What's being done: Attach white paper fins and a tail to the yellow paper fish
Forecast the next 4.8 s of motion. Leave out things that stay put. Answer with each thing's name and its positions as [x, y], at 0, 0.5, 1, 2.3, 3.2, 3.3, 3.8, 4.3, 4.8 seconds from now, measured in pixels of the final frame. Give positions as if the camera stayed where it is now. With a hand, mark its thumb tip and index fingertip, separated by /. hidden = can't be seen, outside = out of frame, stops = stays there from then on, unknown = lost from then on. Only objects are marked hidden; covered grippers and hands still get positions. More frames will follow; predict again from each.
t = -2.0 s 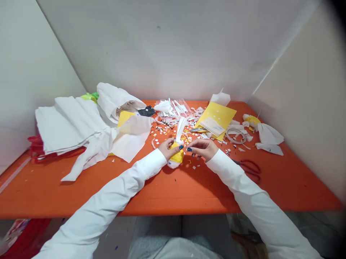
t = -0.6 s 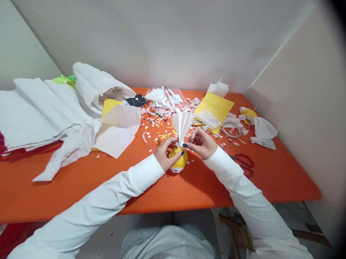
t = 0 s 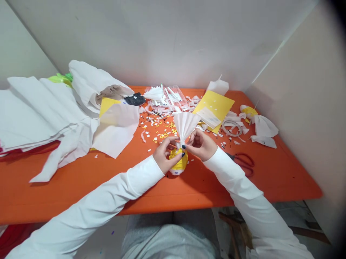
yellow paper fish with white tail: [180, 158] [180, 159] [178, 160] [174, 161] [175, 165] [175, 165] [174, 160] [172, 153] [162, 139]
left hand: [183, 154]/[179, 141] [183, 153]/[175, 133] [182, 155]/[176, 134] [179, 152]/[175, 141] [180, 156]/[177, 142] [180, 157]/[177, 143] [179, 151]/[176, 140] [162, 132]/[171, 130] [180, 146]/[179, 137]
right hand: [182, 147]/[193, 141] [189, 138]/[190, 141] [182, 147]/[186, 143] [184, 150]/[183, 149] [183, 152]/[184, 151] [183, 154]/[184, 151] [188, 145]/[189, 143] [185, 144]/[184, 141] [178, 148]/[177, 141]

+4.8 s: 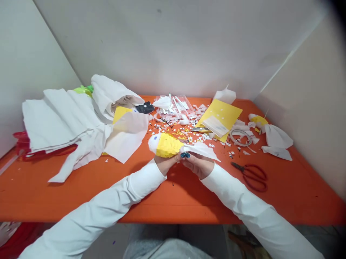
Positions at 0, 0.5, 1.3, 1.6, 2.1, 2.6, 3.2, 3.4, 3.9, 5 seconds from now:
yellow paper fish with white tail: [170, 146] [180, 144] [184, 143] [185, 143] [184, 144] [184, 146] [182, 147] [181, 147] [181, 147] [185, 148]
left hand: [187, 154]/[186, 144] [183, 154]/[187, 160] [189, 159]/[177, 156] [187, 159]/[178, 157] [186, 161]/[178, 159] [185, 161]/[179, 155] [186, 162]/[179, 159] stops
right hand: [185, 155]/[184, 149] [245, 158]/[240, 164] [189, 157]/[186, 156] [190, 157]/[187, 156] [190, 157]/[189, 157] [190, 157]/[190, 158] [189, 158]/[190, 159] stops

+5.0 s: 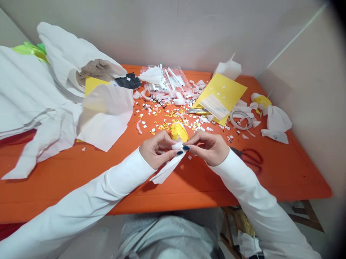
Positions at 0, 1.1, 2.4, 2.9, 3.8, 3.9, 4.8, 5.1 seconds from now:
yellow paper fish with white tail: [180, 134] [181, 133] [178, 132] [177, 130] [187, 134] [184, 136] [182, 136] [181, 137]
left hand: [183, 152]/[172, 148] [181, 155]/[174, 149] [176, 154]/[171, 150] [174, 152]/[172, 148] [178, 157]/[173, 140] [169, 145]/[167, 134] [144, 122]/[143, 124] [158, 137]/[175, 125]
right hand: [186, 150]/[186, 148] [186, 149]/[191, 146] [182, 152]/[190, 144] [190, 144]/[198, 138] [183, 149]/[182, 134] [182, 150]/[182, 134] [186, 149]/[180, 138] [185, 151]/[179, 140]

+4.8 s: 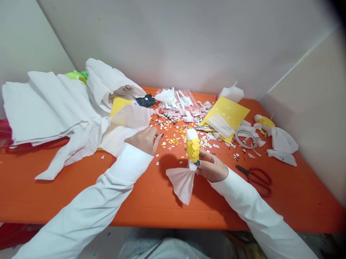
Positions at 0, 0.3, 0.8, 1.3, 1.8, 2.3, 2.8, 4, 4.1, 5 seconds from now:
yellow paper fish with white tail: [193, 150] [193, 152] [194, 145] [190, 145] [185, 142] [186, 146] [188, 148] [190, 149] stops
left hand: [160, 135]/[158, 138] [172, 149]/[189, 140] [182, 153]/[183, 149] [191, 162]/[185, 159] [190, 160]/[181, 158] [190, 165]/[183, 163] [192, 164]/[184, 165] [191, 165]/[184, 166] [192, 166]/[185, 167] [194, 167]/[186, 167]
right hand: [197, 162]/[191, 152] [196, 164]/[190, 154] [193, 158]/[200, 145] [192, 159]/[201, 151] [198, 160]/[194, 158] [197, 163]/[194, 161] [196, 161]/[195, 161] [196, 162]/[197, 163] stops

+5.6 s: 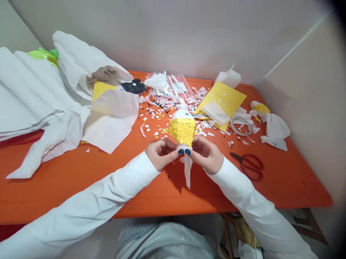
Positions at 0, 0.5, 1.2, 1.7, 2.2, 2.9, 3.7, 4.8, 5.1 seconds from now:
yellow paper fish with white tail: [183, 132] [180, 133] [176, 133] [176, 133] [179, 131] [177, 135] [182, 139] stops
left hand: [185, 153]/[176, 152] [185, 153]/[176, 153] [183, 151]/[175, 151] [184, 152]/[181, 147] [184, 153]/[180, 149] [180, 151]/[174, 156] [184, 154]/[177, 161] stops
right hand: [186, 154]/[187, 148] [187, 153]/[188, 150] [185, 154]/[184, 148] [185, 153]/[185, 147] [187, 149]/[188, 149] [191, 151]/[188, 148] [190, 155]/[188, 153] [190, 155]/[191, 156] [189, 157]/[190, 156]

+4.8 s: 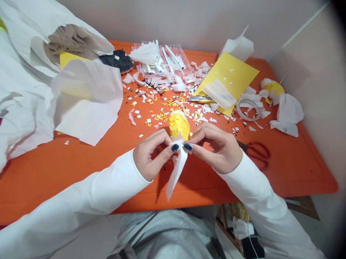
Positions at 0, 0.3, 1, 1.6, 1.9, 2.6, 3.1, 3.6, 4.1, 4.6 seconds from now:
yellow paper fish with white tail: [180, 127] [180, 127] [178, 127] [177, 127] [176, 127] [179, 127] [183, 120] [181, 123] [183, 122] [193, 126]
left hand: [178, 147]/[172, 155] [178, 147]/[173, 155] [176, 148]/[173, 155] [175, 148]/[172, 155] [175, 147]/[171, 156] [177, 148]/[173, 155] [174, 144]/[170, 150] [181, 146]/[178, 142] [176, 148]/[166, 150] [171, 150]/[174, 142]
right hand: [188, 148]/[189, 149] [187, 150]/[188, 148] [186, 150]/[188, 149] [185, 150]/[187, 149] [187, 147]/[188, 149] [184, 149]/[192, 145] [199, 136]/[198, 136] [185, 150]/[183, 143] [185, 146]/[186, 144] [182, 148]/[181, 140]

